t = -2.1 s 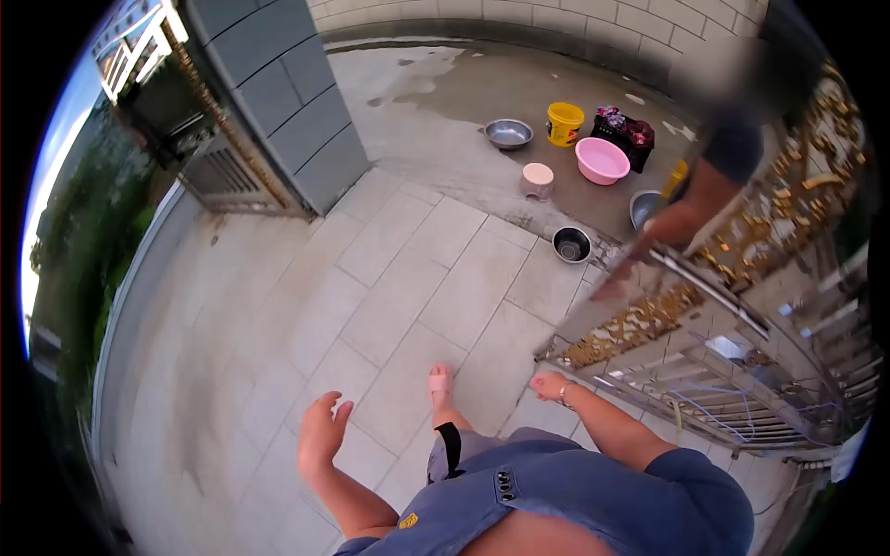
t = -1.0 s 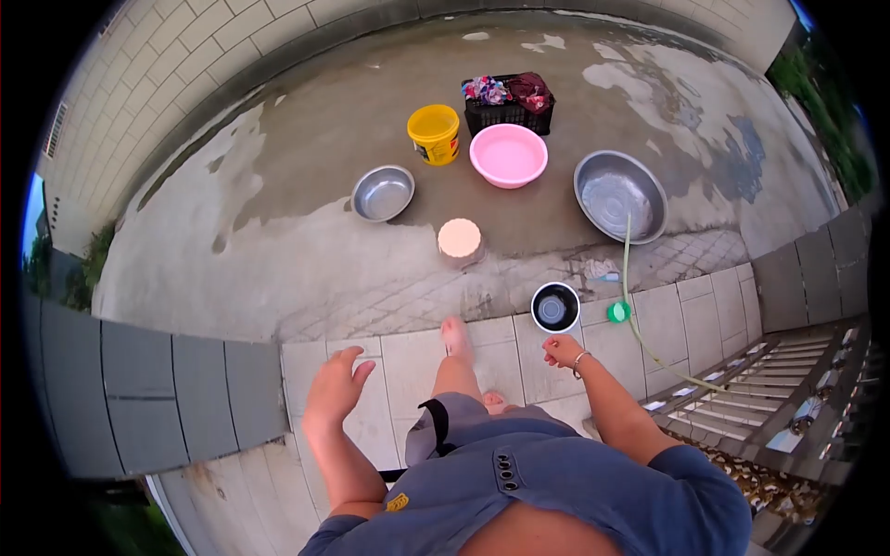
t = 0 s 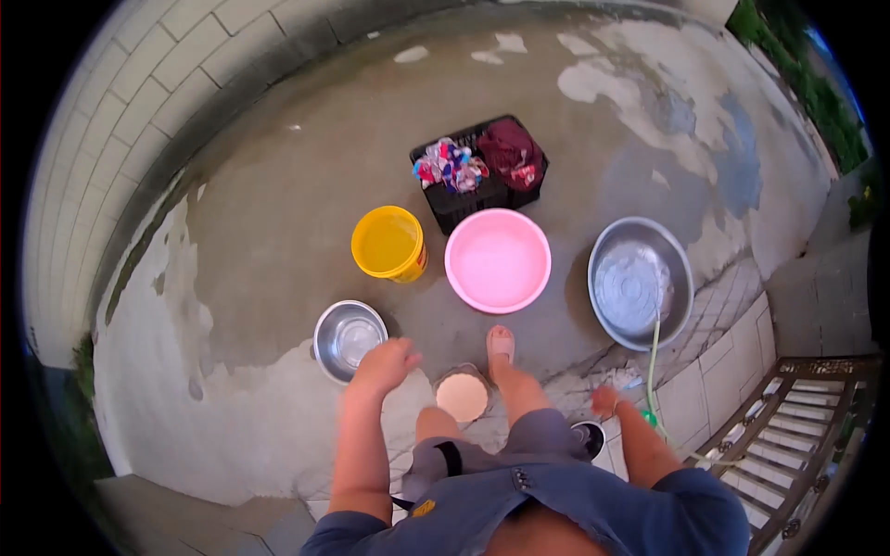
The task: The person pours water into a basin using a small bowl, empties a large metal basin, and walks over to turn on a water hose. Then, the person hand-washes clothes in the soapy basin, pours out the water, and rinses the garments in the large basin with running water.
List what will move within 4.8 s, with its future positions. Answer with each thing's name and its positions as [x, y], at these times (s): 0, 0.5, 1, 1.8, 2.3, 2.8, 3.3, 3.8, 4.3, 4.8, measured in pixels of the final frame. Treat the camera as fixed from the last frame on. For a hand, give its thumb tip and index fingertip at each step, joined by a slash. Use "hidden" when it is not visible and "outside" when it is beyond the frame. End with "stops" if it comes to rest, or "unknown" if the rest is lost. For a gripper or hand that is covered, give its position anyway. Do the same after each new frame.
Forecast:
multicolored patterned cloth: [463, 167] [463, 167] [459, 175] [465, 172] [489, 253] [498, 259] [495, 255] [500, 264] [487, 250] [509, 247]
left hand: [418, 360]/[410, 352] [451, 258]/[448, 259] [405, 364]/[404, 368] [400, 345]/[399, 348] [467, 257]/[469, 251] [488, 262]/[487, 268] [490, 252]/[495, 251] [486, 268]/[484, 267] [483, 243]/[495, 243] [510, 251]/[509, 246]
right hand: [591, 408]/[595, 406] [495, 233]/[499, 228] [467, 179]/[474, 168] [498, 135]/[489, 132] [503, 244]/[507, 236] [509, 265]/[516, 260] [496, 258]/[501, 252] [509, 269]/[510, 261] [489, 259]/[488, 248] [513, 251]/[514, 247]

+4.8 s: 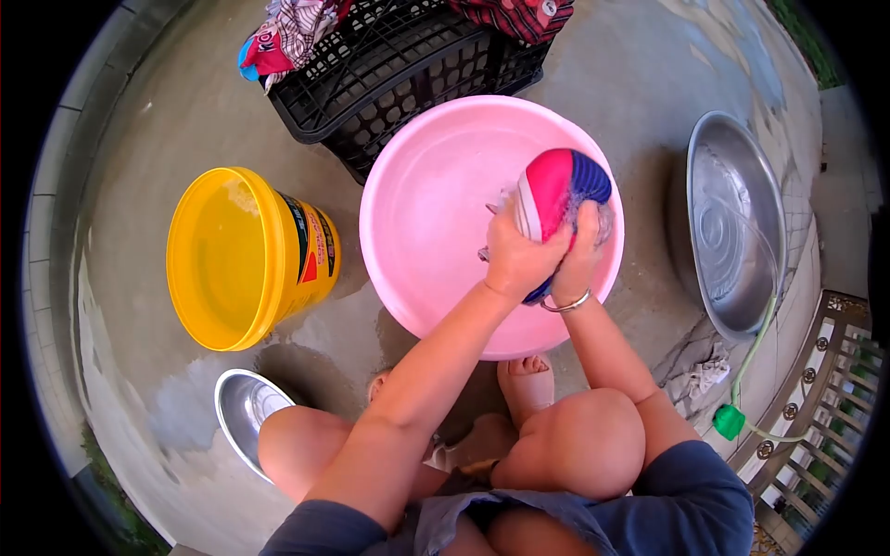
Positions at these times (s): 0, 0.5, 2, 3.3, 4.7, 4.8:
multicolored patterned cloth: [559, 202] [505, 228] [500, 253] [464, 214] [496, 248] [500, 240]
left hand: [564, 216]/[553, 196] [482, 249]/[473, 212] [485, 259]/[469, 220] [516, 243]/[500, 230] [473, 215]/[494, 211] [495, 211]/[505, 201]
right hand: [572, 211]/[566, 196] [516, 257]/[516, 208] [533, 225]/[533, 207] [521, 225]/[532, 204] [480, 287]/[488, 268] [497, 264]/[507, 248]

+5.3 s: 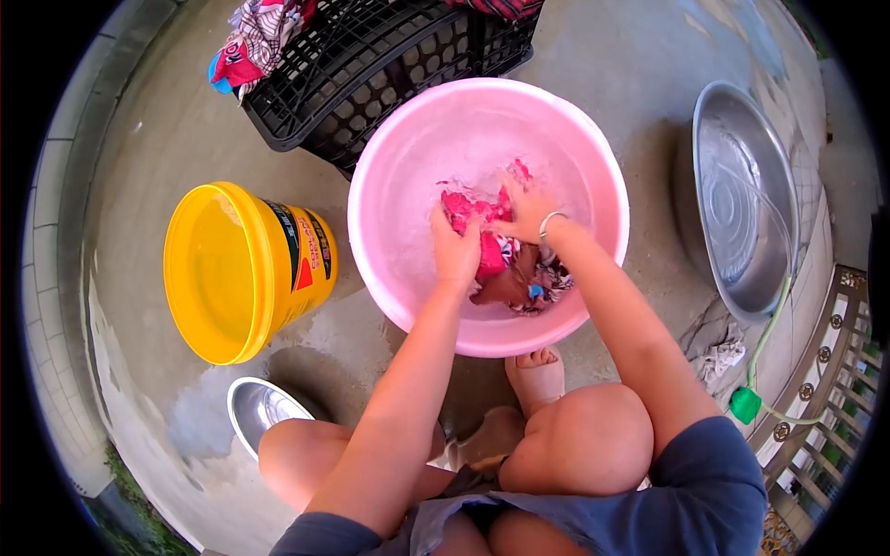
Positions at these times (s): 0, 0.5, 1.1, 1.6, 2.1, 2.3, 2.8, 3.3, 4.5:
multicolored patterned cloth: [498, 243] [495, 245] [544, 118] [469, 202] [472, 196] [486, 193] [483, 192] [483, 219] [488, 248]
left hand: [461, 215]/[442, 202] [494, 198]/[501, 203] [461, 207]/[462, 196] [479, 234]/[473, 188] [472, 241]/[469, 210] [462, 264]/[461, 247] [454, 291]/[447, 282] [460, 221]/[481, 234] [449, 238]/[478, 225]
right hand: [496, 219]/[509, 172] [473, 221]/[471, 186] unknown

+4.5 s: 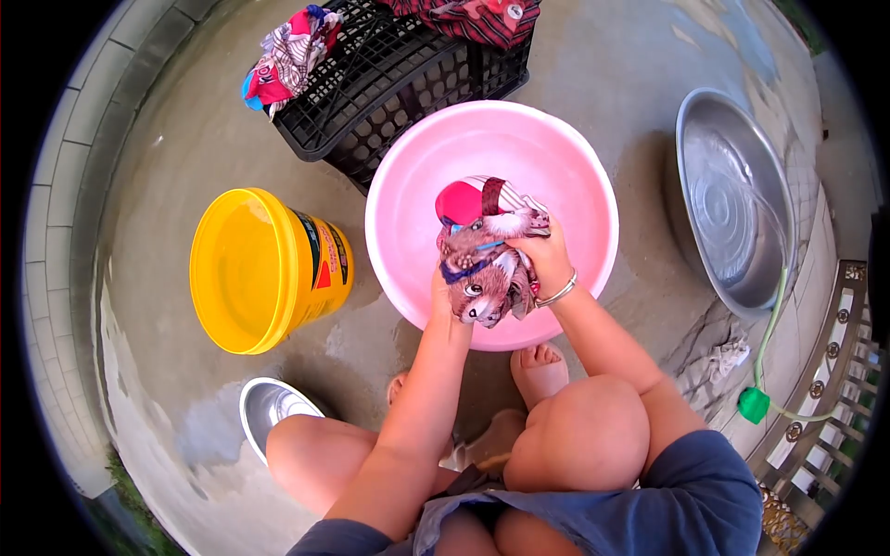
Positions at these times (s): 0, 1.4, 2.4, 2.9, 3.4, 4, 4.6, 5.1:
multicolored patterned cloth: [489, 247] [736, 188] [720, 194] stops
multicolored patterned cloth: [289, 58] [294, 45] [488, 72] [491, 229] [473, 212] [511, 236] [483, 235] [489, 233]
left hand: [454, 235]/[478, 224] [307, 71]/[285, 52] [386, 64]/[426, 43] [464, 245]/[439, 242] [464, 215]/[477, 216] [497, 261]/[495, 246] [460, 199]/[491, 192] [460, 241]/[467, 224]
right hand: [505, 240]/[510, 206] [759, 171]/[773, 172] [541, 137]/[513, 118] [506, 248]/[512, 220] [471, 214]/[476, 226] [499, 244]/[510, 220] [465, 274]/[465, 227] [505, 246]/[507, 202]

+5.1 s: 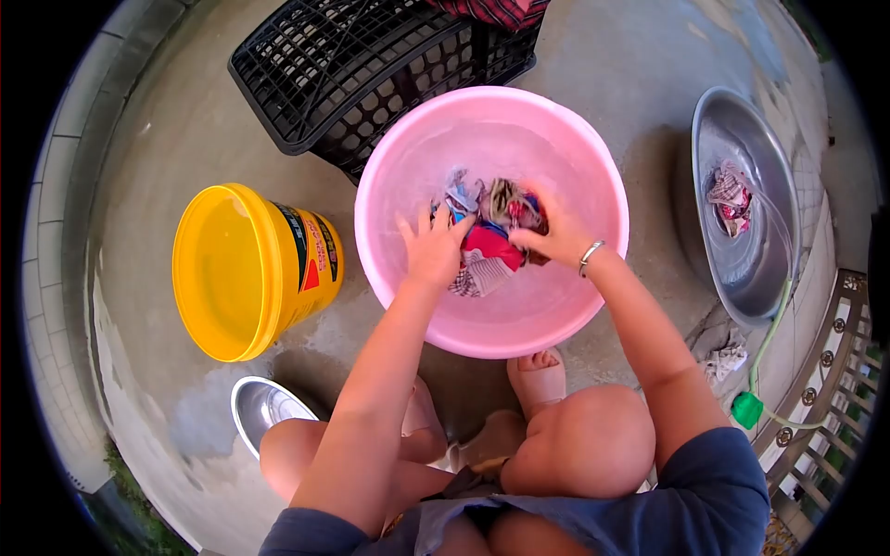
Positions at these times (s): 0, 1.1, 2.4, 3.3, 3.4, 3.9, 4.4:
multicolored patterned cloth: [489, 234] [511, 201] [457, 228] [512, 251] [504, 248] [478, 240] [529, 222]
left hand: [458, 241]/[466, 222] [498, 181]/[494, 162] [462, 216]/[487, 225] [493, 238]/[488, 244] [482, 215]/[486, 219] [464, 200]/[493, 189] [527, 208]/[527, 185]
right hand: [508, 252]/[512, 202] [494, 234]/[526, 183] [489, 210]/[488, 209] [503, 239]/[503, 215] [501, 233]/[495, 212] [486, 262]/[494, 205] [497, 240]/[508, 207]

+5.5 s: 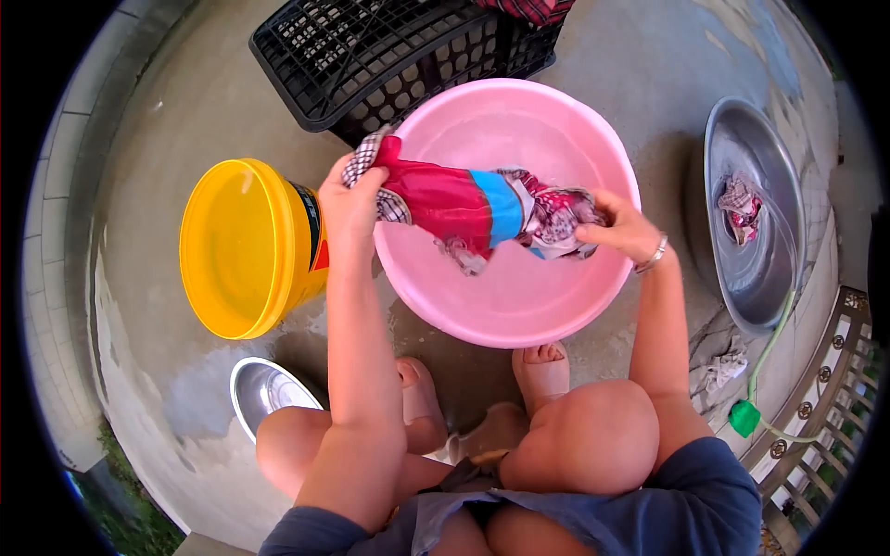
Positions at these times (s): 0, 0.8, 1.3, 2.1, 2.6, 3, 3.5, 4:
multicolored patterned cloth: [480, 206] [482, 216] [495, 178] [524, 218] [507, 233] [411, 105] [309, 18] [305, 15]
dark red striped garment: [528, 10] [528, 10] [528, 10] [528, 10] [528, 10] [528, 10] outside outside
left hand: [385, 168]/[383, 155] [453, 188]/[465, 198] [459, 150]/[482, 142] [524, 224]/[507, 220] [471, 202]/[483, 212] [339, 75]/[372, 64] [361, 51]/[324, 32] [360, 59]/[342, 42]
right hand: [578, 237]/[570, 205] [495, 218]/[507, 189] [510, 208]/[539, 145] [539, 190]/[539, 187] [517, 198]/[514, 193] [489, 88]/[498, 63] outside unknown

